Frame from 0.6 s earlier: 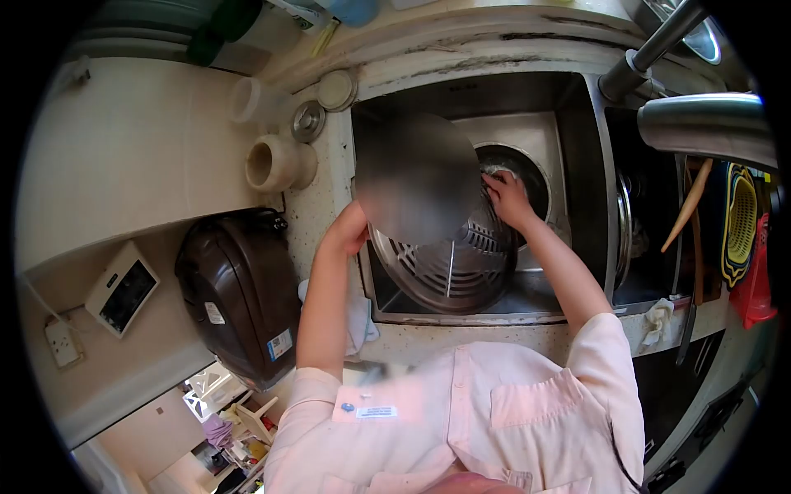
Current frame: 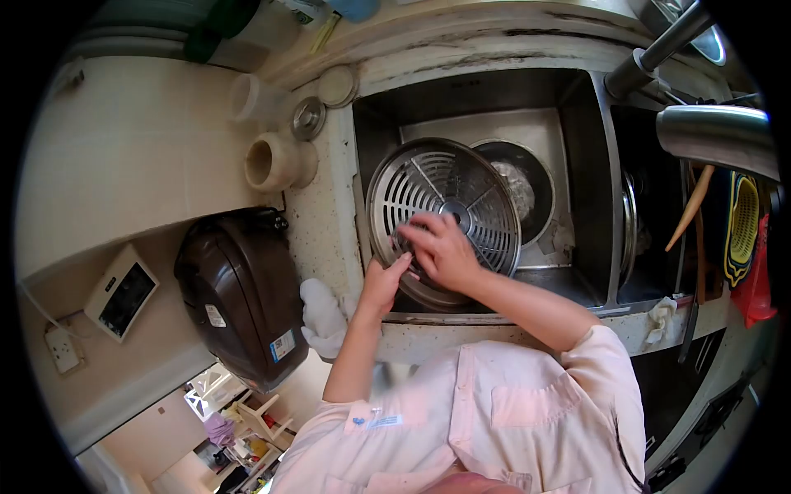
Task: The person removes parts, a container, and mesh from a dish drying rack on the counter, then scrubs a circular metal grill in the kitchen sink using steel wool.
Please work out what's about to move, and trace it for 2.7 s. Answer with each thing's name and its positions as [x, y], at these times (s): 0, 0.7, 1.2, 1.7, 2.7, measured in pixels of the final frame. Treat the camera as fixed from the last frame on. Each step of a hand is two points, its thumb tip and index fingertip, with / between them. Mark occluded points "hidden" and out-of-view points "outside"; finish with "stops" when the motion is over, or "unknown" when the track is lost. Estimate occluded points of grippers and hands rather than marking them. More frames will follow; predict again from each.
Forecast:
round slotted metal grill: [446, 220] [437, 219] [437, 224] [440, 223] [430, 222]
steel wool scrubber: [404, 240] [388, 213] [504, 181] [417, 182] [464, 181]
left hand: [409, 252]/[410, 236] [407, 258]/[386, 225] [410, 260]/[392, 233] [410, 260]/[394, 234] [407, 255]/[387, 229]
right hand: [425, 241]/[410, 222] [398, 222]/[390, 208] [502, 185]/[503, 181] [411, 186]/[411, 174] [459, 184]/[466, 168]

